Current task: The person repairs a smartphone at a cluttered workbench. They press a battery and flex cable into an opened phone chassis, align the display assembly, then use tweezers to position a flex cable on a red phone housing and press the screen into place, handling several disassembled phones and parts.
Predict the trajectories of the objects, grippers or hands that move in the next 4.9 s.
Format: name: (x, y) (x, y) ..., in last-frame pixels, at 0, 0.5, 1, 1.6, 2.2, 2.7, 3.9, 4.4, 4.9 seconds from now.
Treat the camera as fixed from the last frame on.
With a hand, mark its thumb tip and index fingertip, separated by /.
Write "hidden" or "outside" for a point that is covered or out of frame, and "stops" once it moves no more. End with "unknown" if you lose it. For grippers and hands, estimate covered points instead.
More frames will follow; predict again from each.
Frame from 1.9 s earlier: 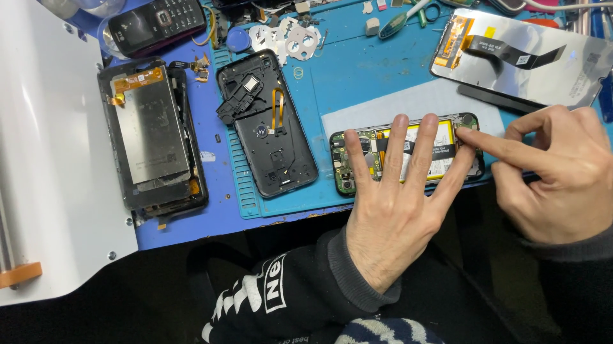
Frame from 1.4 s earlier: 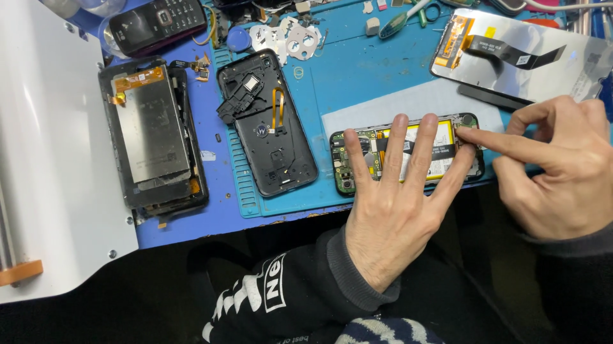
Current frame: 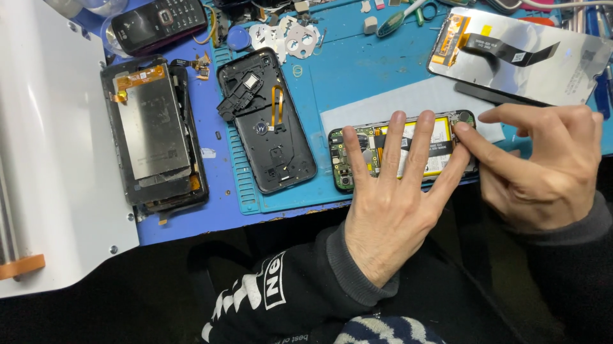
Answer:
opened smartphone with yellow-edged battery: (404, 151) (404, 151) (404, 151) (404, 151) (404, 151) (396, 149) (401, 141) (390, 115) (401, 93)
left hand: (438, 183)/(465, 139) (427, 216)/(450, 140) (299, 160)/(265, 103) (388, 188)/(376, 136) (380, 199)/(330, 89) (369, 198)/(364, 115) (361, 180)/(383, 149) (342, 144)/(350, 120) (355, 117)/(357, 81)
right hand: (487, 145)/(458, 127) (494, 164)/(461, 135) (476, 145)/(468, 128) (469, 145)/(466, 125) (468, 144)/(474, 115) (475, 140)/(461, 125) (443, 183)/(455, 136) (447, 123)/(434, 103) (437, 90)/(433, 68)

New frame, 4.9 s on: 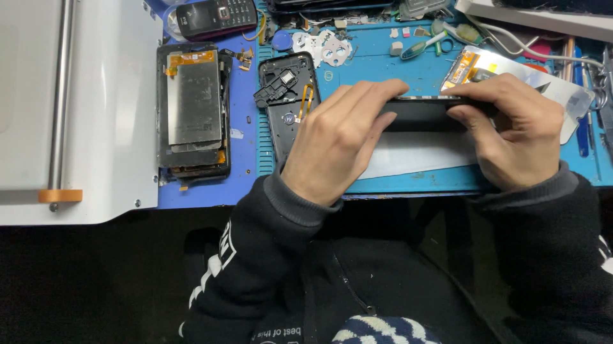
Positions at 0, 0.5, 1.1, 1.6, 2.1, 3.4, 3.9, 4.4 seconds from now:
left hand: (389, 115)/(398, 82) (400, 107)/(404, 92) (399, 101)/(406, 87) (405, 103)/(407, 88) (407, 99)/(410, 87) stops

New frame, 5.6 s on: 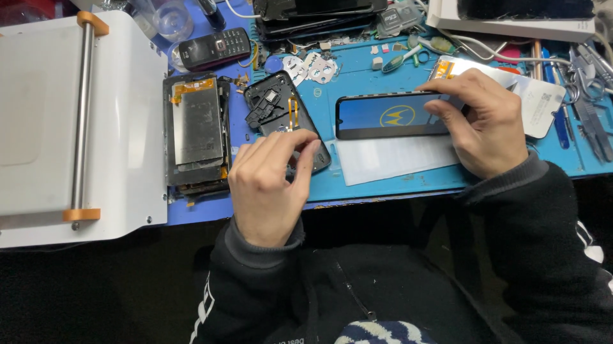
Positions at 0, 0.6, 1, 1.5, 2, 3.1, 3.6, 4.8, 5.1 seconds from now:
opened smartphone with yellow-edged battery: (395, 116) (400, 145) (393, 153) (391, 150) (392, 150) (389, 152) (384, 153) stops
black phone back cover: (285, 117) (284, 115) (278, 107) (281, 125) stops
left hand: (315, 146)/(310, 141) (323, 160)/(317, 148) (328, 160)/(330, 141) (370, 183)/(369, 145) (370, 175)/(369, 127) (355, 185)/(350, 162) (360, 192)/(357, 161) (363, 196)/(360, 165) (364, 194)/(360, 168)
right hand: (428, 107)/(424, 88) (440, 157)/(430, 136) (429, 182)/(415, 160) (513, 154)/(513, 142) (459, 170)/(458, 139) (405, 163)/(399, 152) (381, 173)/(377, 163) (385, 185)/(375, 166) (370, 186)/(365, 163)

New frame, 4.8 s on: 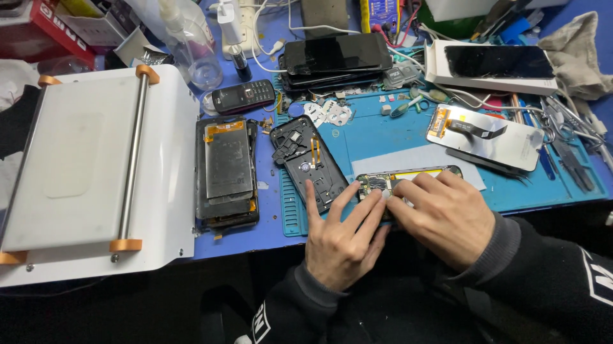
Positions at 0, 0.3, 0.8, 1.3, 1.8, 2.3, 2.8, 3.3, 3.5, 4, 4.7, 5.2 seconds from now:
left hand: (384, 229)/(381, 199) (385, 227)/(381, 202) (381, 228)/(379, 200) (382, 224)/(377, 197) (379, 224)/(377, 197) (380, 223)/(377, 198) (379, 226)/(376, 198) (379, 227)/(376, 200) (378, 227)/(375, 199) (379, 226)/(375, 201) (449, 247)/(462, 221) (468, 228)/(479, 202)
right hand: (405, 218)/(394, 200) (393, 219)/(388, 198) (402, 213)/(402, 199) (405, 203)/(411, 194) (400, 212)/(398, 202) (402, 217)/(387, 203) (391, 187)/(405, 183) (390, 191)/(404, 183) (389, 194)/(397, 187) (453, 152)/(463, 143) (496, 183)/(484, 171) (490, 194)/(462, 171)

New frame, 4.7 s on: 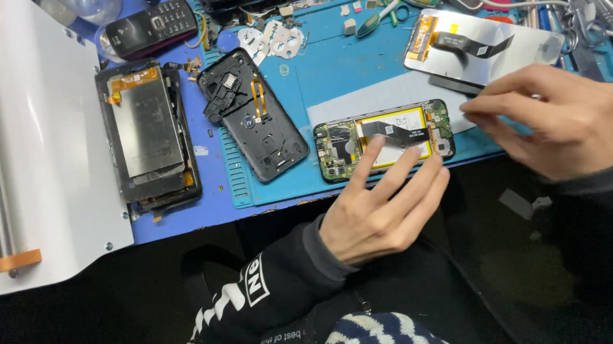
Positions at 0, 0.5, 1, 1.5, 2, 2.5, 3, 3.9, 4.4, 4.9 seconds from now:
left hand: (422, 200)/(438, 170) (446, 175)/(460, 143) (443, 179)/(455, 154) (445, 187)/(461, 153) (446, 190)/(463, 152) (443, 178)/(463, 146) (436, 177)/(444, 153) (432, 179)/(438, 151) stops
right hand: (483, 116)/(469, 102) (476, 131)/(443, 106) (476, 132)/(454, 103) (480, 135)/(458, 108) (480, 138)/(451, 115) (514, 86)/(519, 70) (469, 131)/(491, 112) (461, 126)/(487, 139) (461, 140)/(473, 143) (463, 139)/(471, 144)

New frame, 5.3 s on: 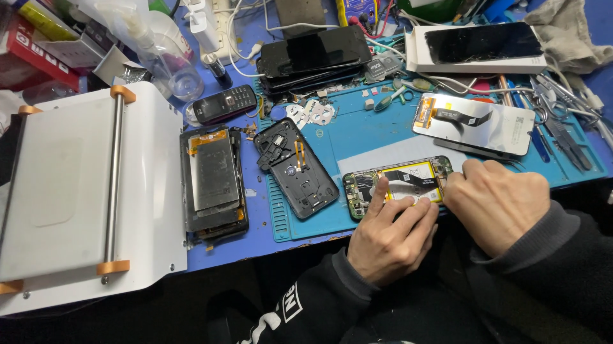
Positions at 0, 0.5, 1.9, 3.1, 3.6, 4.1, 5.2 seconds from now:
small green circuit board: (443, 167) hidden (423, 204) (292, 176) stops
left hand: (428, 225)/(433, 203) (429, 225)/(432, 202) (398, 209)/(405, 181) (395, 213)/(365, 143) (412, 216)/(389, 133) (415, 215)/(369, 123) (417, 216)/(397, 136)
right hand: (461, 192)/(468, 196) (461, 182)/(470, 182) (428, 206)/(422, 199) (480, 166)/(475, 163) (428, 184)/(436, 152) (433, 179)/(438, 160) (436, 185)/(444, 169)

